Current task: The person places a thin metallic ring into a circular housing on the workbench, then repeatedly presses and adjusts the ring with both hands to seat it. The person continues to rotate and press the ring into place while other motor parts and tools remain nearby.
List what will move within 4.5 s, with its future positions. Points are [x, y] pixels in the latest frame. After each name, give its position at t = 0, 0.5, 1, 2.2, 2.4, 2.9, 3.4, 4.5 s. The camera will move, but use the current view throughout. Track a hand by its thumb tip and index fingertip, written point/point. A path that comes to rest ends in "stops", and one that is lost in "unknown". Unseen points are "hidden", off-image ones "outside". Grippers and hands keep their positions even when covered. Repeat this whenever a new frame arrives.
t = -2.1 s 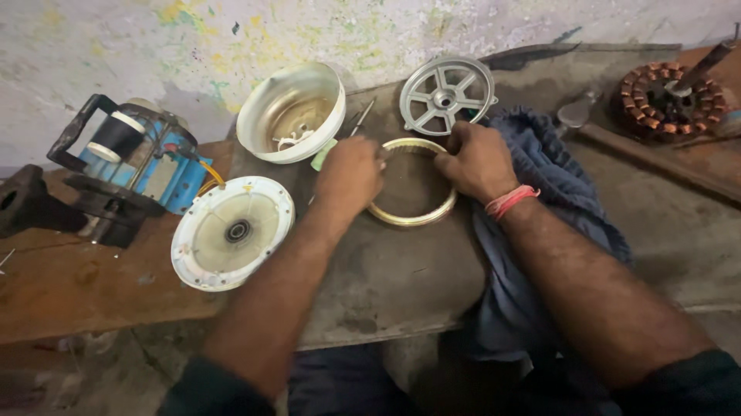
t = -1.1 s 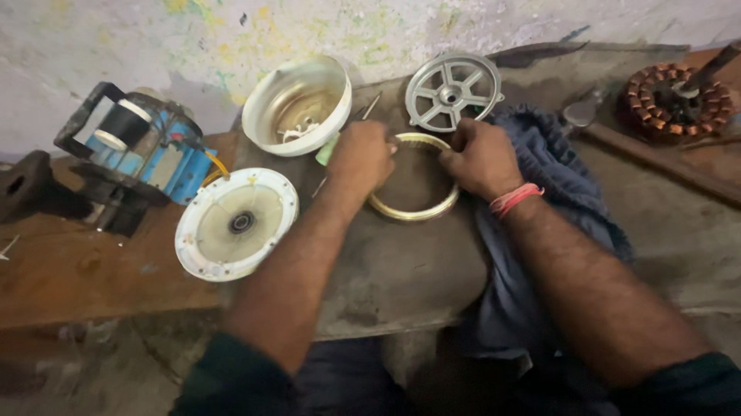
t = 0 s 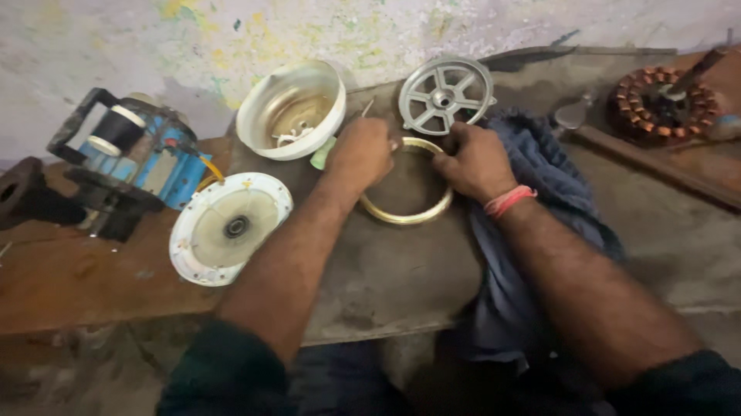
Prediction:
left hand: [388, 150]/[382, 145] [388, 147]/[383, 143] [384, 151]/[378, 146] [382, 143]/[384, 146] [383, 140]/[383, 141] [382, 142]/[381, 146] [374, 148]/[373, 152] [366, 159]/[365, 162]

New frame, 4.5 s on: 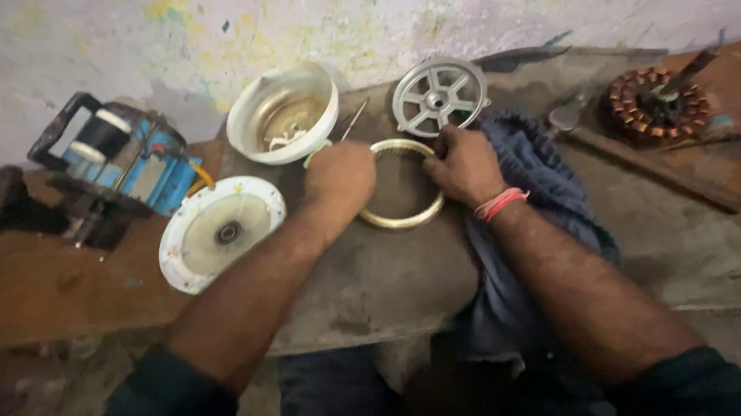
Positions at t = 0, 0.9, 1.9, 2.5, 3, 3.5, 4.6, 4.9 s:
left hand: [363, 162]/[362, 166] [366, 153]/[365, 156] [372, 150]/[370, 151] [357, 172]/[350, 170] [366, 161]/[364, 162] [387, 147]/[390, 139] [364, 151]/[363, 155] [407, 149]/[400, 141]

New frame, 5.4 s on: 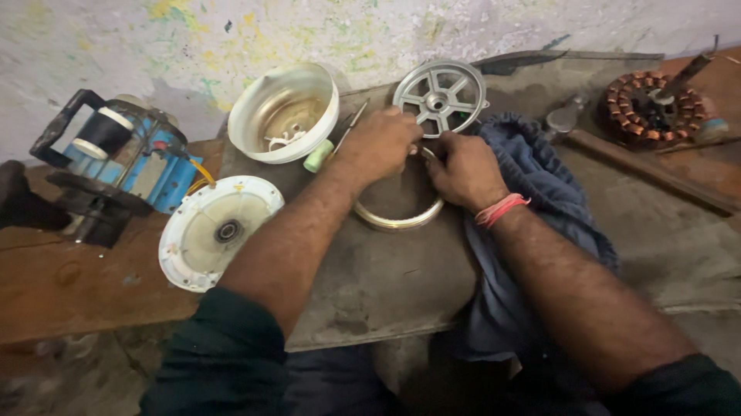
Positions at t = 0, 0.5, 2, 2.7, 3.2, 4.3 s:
left hand: [414, 146]/[414, 139] [412, 149]/[413, 139] [356, 159]/[354, 163] [396, 144]/[395, 144] [370, 148]/[369, 150] [366, 170]/[352, 174]

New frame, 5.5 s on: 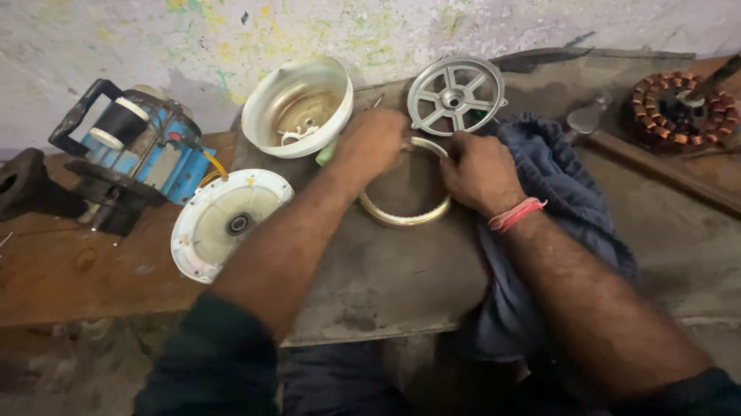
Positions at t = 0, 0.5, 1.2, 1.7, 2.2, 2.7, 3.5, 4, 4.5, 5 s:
left hand: [405, 144]/[398, 135] [365, 154]/[361, 150] [401, 141]/[398, 137] [364, 154]/[363, 148] [369, 154]/[365, 145] [417, 137]/[423, 133] [368, 150]/[367, 148] [404, 143]/[401, 141] [425, 144]/[432, 143] [415, 142]/[418, 140]

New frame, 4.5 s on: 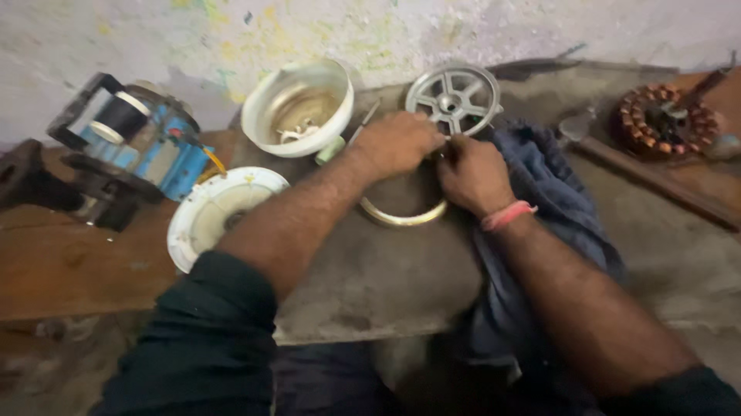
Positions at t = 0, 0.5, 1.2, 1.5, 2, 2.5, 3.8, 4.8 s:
left hand: [426, 144]/[433, 143] [415, 142]/[418, 140] [401, 145]/[406, 140] [409, 147]/[403, 137] [385, 153]/[364, 146] [423, 144]/[424, 139] [410, 137]/[409, 137] [398, 141]/[403, 138]

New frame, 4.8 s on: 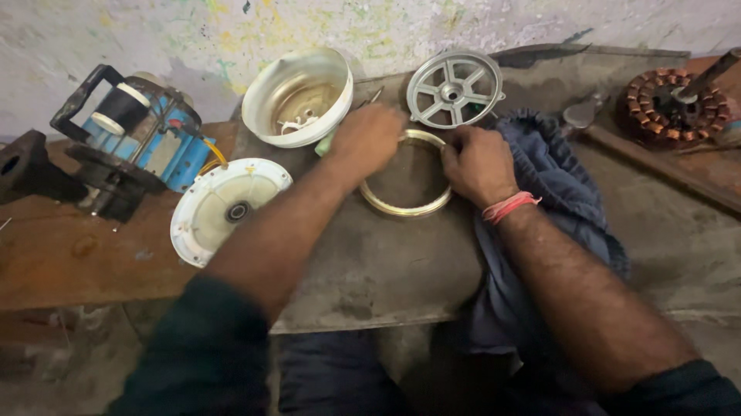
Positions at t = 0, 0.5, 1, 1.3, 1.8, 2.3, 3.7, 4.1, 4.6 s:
left hand: [396, 137]/[401, 133] [364, 151]/[364, 152] [380, 143]/[378, 143] [405, 140]/[408, 136] [366, 147]/[366, 146] [372, 146]/[371, 148] [374, 145]/[372, 146] [389, 134]/[388, 134] [393, 130]/[387, 136]

